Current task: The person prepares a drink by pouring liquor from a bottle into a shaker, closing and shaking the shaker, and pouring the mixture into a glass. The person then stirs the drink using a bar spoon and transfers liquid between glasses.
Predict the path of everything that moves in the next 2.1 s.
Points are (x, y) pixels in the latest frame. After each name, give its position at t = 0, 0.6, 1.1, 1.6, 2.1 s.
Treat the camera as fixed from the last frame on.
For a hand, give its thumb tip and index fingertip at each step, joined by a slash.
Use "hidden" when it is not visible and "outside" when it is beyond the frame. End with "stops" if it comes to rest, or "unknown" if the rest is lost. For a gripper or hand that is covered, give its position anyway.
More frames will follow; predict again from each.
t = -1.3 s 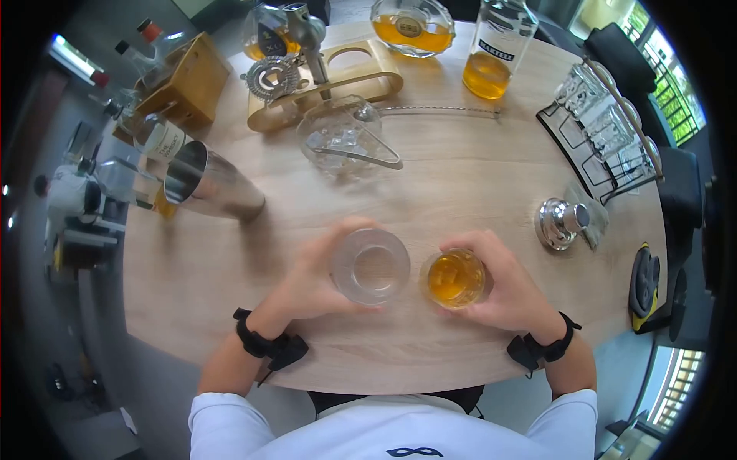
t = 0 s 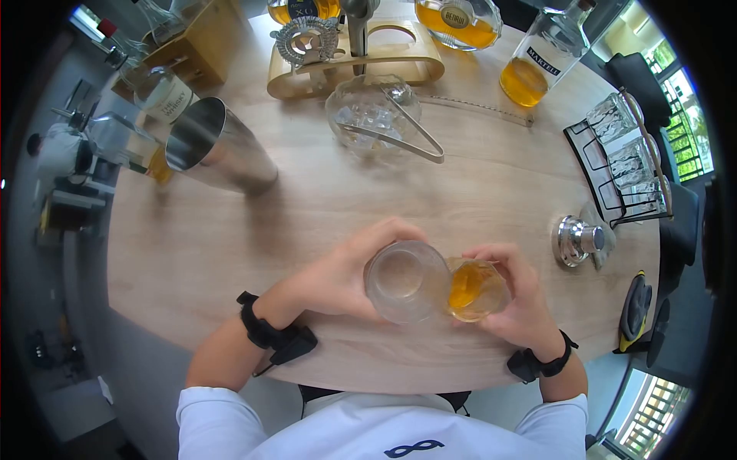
empty clear glass: (405, 281) (403, 286) (405, 286) (405, 284) (419, 246)
left hand: (403, 322)/(425, 248) (393, 324)/(417, 242) (386, 327)/(415, 251) (386, 319)/(414, 246) (393, 281)/(383, 239)
right hand: (455, 317)/(477, 259) (458, 320)/(476, 259) (460, 318)/(475, 257) (462, 318)/(477, 258) (483, 339)/(479, 269)

